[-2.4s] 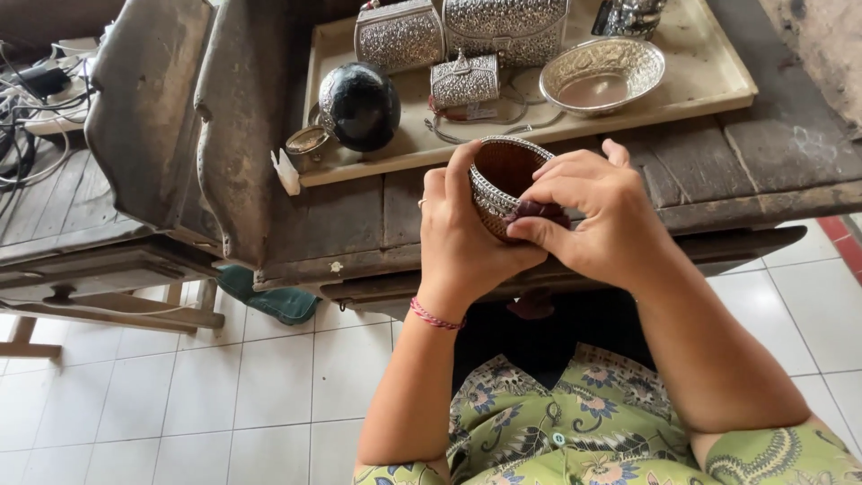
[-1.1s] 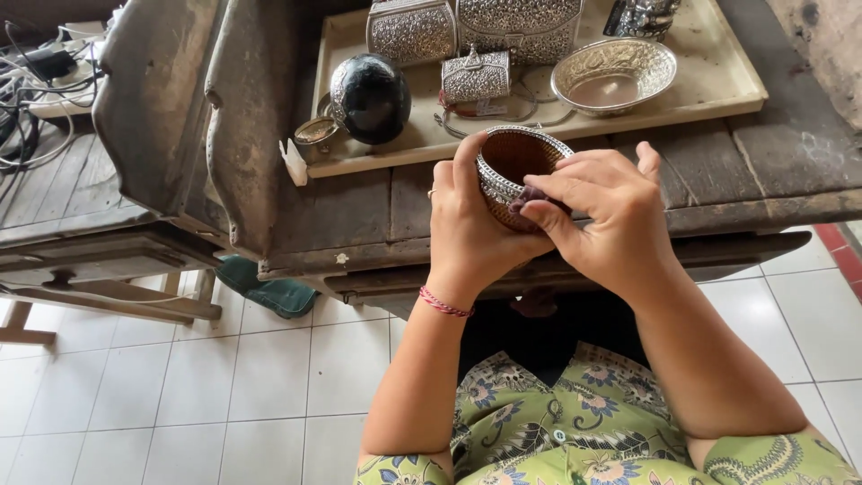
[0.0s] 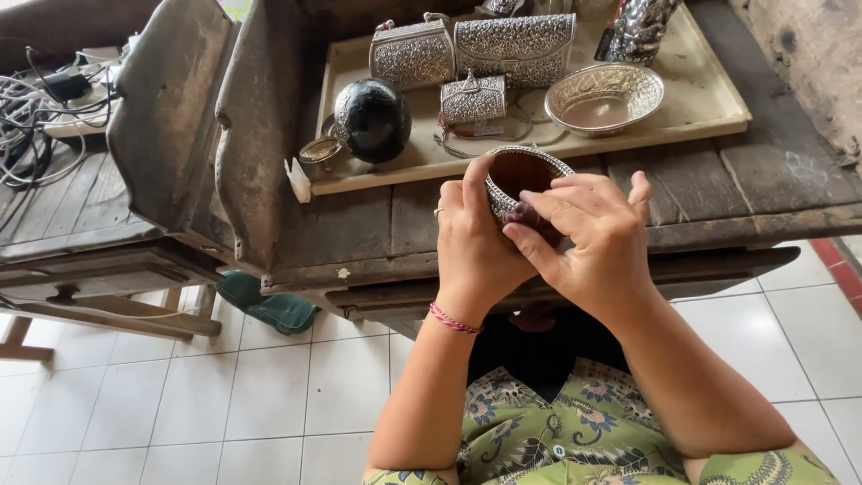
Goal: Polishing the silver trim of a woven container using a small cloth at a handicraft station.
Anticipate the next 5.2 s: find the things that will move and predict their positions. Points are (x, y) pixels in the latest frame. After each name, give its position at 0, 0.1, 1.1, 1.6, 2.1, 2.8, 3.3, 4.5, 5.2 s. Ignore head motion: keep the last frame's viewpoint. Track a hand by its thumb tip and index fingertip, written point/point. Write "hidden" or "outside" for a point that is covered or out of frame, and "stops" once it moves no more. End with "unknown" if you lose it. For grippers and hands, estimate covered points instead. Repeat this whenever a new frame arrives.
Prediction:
woven container with silver rim: (527, 194) (528, 196) (529, 190) (513, 195) (525, 196) (528, 195) (527, 195) (500, 196) (512, 192)
small purple polishing cloth: (527, 217) (531, 218) (526, 216) (523, 218) (524, 214) (532, 219) (526, 211) (536, 197) (515, 219)
left hand: (533, 229)/(488, 158) (538, 232)/(490, 159) (553, 240)/(491, 150) (536, 237)/(469, 154) (544, 239)/(489, 155) (546, 252)/(489, 157) (549, 253)/(492, 151) (534, 232)/(458, 144) (540, 241)/(477, 147)
right hand: (510, 228)/(524, 201) (518, 225)/(529, 206) (537, 202)/(533, 196) (521, 232)/(530, 233) (512, 213)/(523, 202) (519, 225)/(518, 193) (511, 217)/(508, 188) (525, 207)/(526, 181) (515, 209)/(509, 195)

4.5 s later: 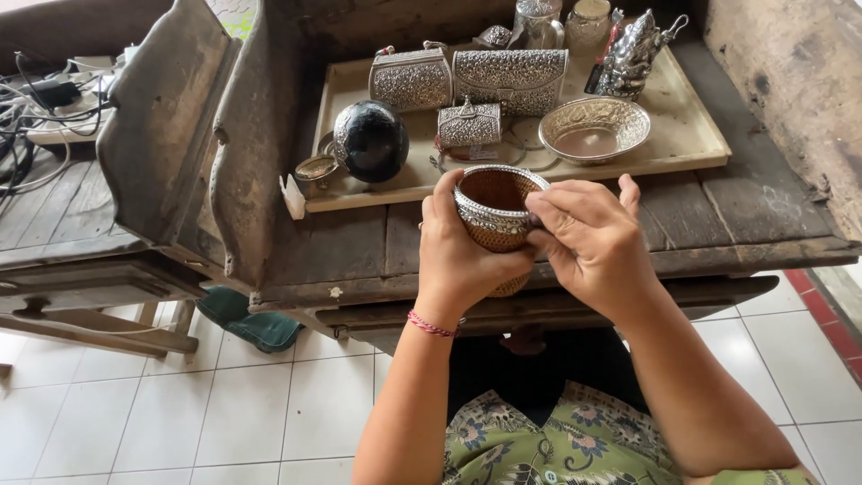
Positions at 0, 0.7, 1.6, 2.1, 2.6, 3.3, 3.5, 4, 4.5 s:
woven container with silver rim: (500, 218) (512, 215) (518, 216) (520, 219) (514, 219) (513, 216) (512, 216) (509, 216) (515, 224)
small purple polishing cloth: (536, 221) (516, 242) (545, 236) (569, 198) (572, 191) (531, 227) (554, 217) (543, 224) (558, 236)
left hand: (533, 255)/(460, 167) (537, 263)/(479, 171) (546, 261)/(483, 169) (546, 262)/(479, 169) (542, 257)/(472, 166) (541, 262)/(481, 171) (539, 257)/(476, 163) (537, 260)/(482, 165) (548, 277)/(458, 167)
right hand: (525, 230)/(527, 206) (516, 232)/(510, 218) (539, 230)/(539, 220) (576, 194)/(577, 185) (572, 194)/(577, 185) (509, 230)/(516, 209) (539, 224)/(548, 206) (520, 235)/(533, 216) (544, 238)/(552, 224)

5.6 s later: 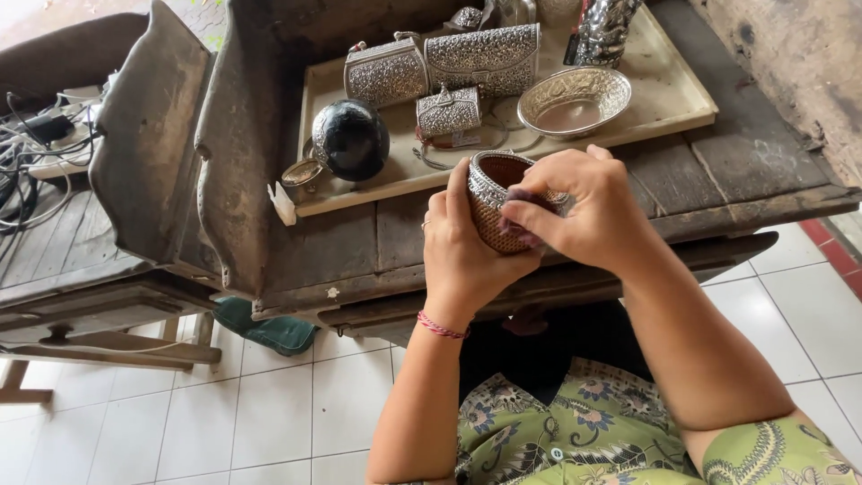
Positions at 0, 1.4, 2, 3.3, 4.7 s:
woven container with silver rim: (505, 202) (474, 203) (473, 210) (475, 207) (480, 197)
small purple polishing cloth: (521, 212) (531, 182) (500, 205) (516, 190) (498, 204)
left hand: (534, 257)/(460, 161) (510, 241)/(429, 157) (509, 251)/(438, 166) (506, 243)/(434, 161) (517, 239)/(468, 172)
right hand: (504, 208)/(517, 195) (509, 194)/(520, 187) (476, 216)/(491, 193) (513, 191)/(504, 159) (484, 214)/(492, 194)

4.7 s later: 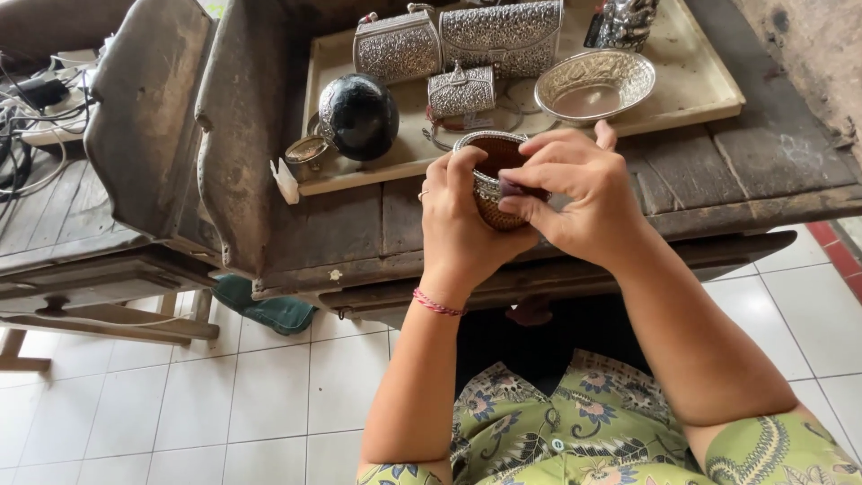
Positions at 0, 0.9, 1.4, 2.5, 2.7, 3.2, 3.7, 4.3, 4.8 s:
woven container with silver rim: (494, 182) (494, 186) (496, 191) (496, 195) (494, 189) (502, 192) (495, 194) (483, 196) (483, 195)
small purple polishing cloth: (515, 190) (552, 178) (513, 215) (538, 192) (521, 201) (547, 195) (559, 174) (527, 200) (531, 193)
left hand: (530, 228)/(483, 156) (519, 235)/(461, 164) (521, 243)/(471, 174) (527, 237)/(467, 162) (523, 236)/(470, 166) (527, 244)/(473, 165) (519, 238)/(459, 165) (506, 239)/(445, 169) (506, 240)/(446, 167)
right hand: (499, 200)/(508, 180) (542, 188)/(549, 177) (494, 232)/(502, 205) (527, 206)/(535, 183) (501, 215)/(511, 191) (534, 211)/(537, 188) (551, 182)/(561, 172) (506, 220)/(512, 192) (519, 206)/(526, 190)

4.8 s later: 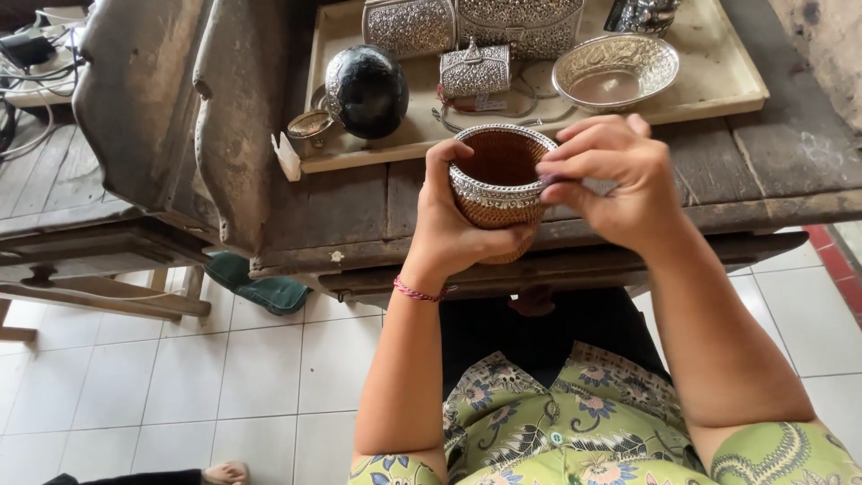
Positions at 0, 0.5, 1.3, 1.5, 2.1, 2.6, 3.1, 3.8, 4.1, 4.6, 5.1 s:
woven container with silver rim: (500, 179) (497, 179) (501, 177) (498, 180) (506, 183) (519, 186) (513, 185) (511, 185) (512, 185) stops
small purple polishing cloth: (551, 179) (531, 183) (527, 196) (516, 198) (512, 209) (530, 211) (568, 197) (552, 202) (541, 205) (519, 211) (530, 207)
left hand: (521, 228)/(462, 147) (519, 223)/(460, 144) (525, 231)/(465, 152) (520, 232)/(463, 154) (524, 239)/(477, 163) (533, 244)/(489, 165) (531, 239)/(476, 166) (528, 239)/(478, 166) (528, 239)/(476, 166) (523, 242)/(484, 170) (530, 239)/(490, 165)
right hand: (537, 193)/(545, 176) (514, 203)/(522, 165) (516, 211)/(520, 182) (502, 210)/(509, 182) (499, 223)/(504, 192) (518, 227)/(522, 196) (565, 201)/(570, 177) (544, 216)/(544, 185) (533, 217)/(537, 186) (510, 222)/(516, 197) (517, 220)/(523, 195)

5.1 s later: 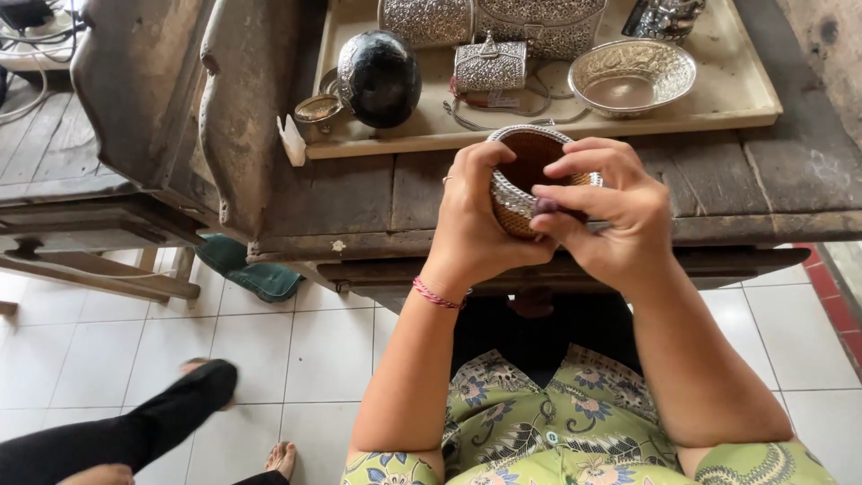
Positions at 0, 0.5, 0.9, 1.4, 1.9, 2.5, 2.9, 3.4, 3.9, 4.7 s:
woven container with silver rim: (536, 182) (541, 183) (535, 182) (523, 180) (523, 183) (515, 198) (549, 186) (575, 186) (577, 184) (554, 182)
small purple polishing cloth: (547, 206) (575, 206) (579, 200) (541, 200) (553, 201) (576, 190) (596, 197) (607, 205) (603, 202) (638, 187)
left hand: (543, 239)/(509, 160) (551, 241)/(512, 160) (549, 240)/(504, 152) (539, 235)/(493, 156) (544, 235)/(491, 149) (534, 239)/(489, 132) (581, 240)/(516, 117) (584, 249)/(556, 122) (584, 245)/(557, 120) (573, 229)/(523, 121)
right hand: (533, 219)/(541, 193) (563, 218)/(568, 190) (568, 208)/(576, 187) (524, 215)/(528, 185) (539, 214)/(542, 185) (559, 209)/(557, 178) (574, 212)/(585, 189) (581, 219)/(597, 197) (567, 212)/(586, 188) (627, 197)/(642, 182)

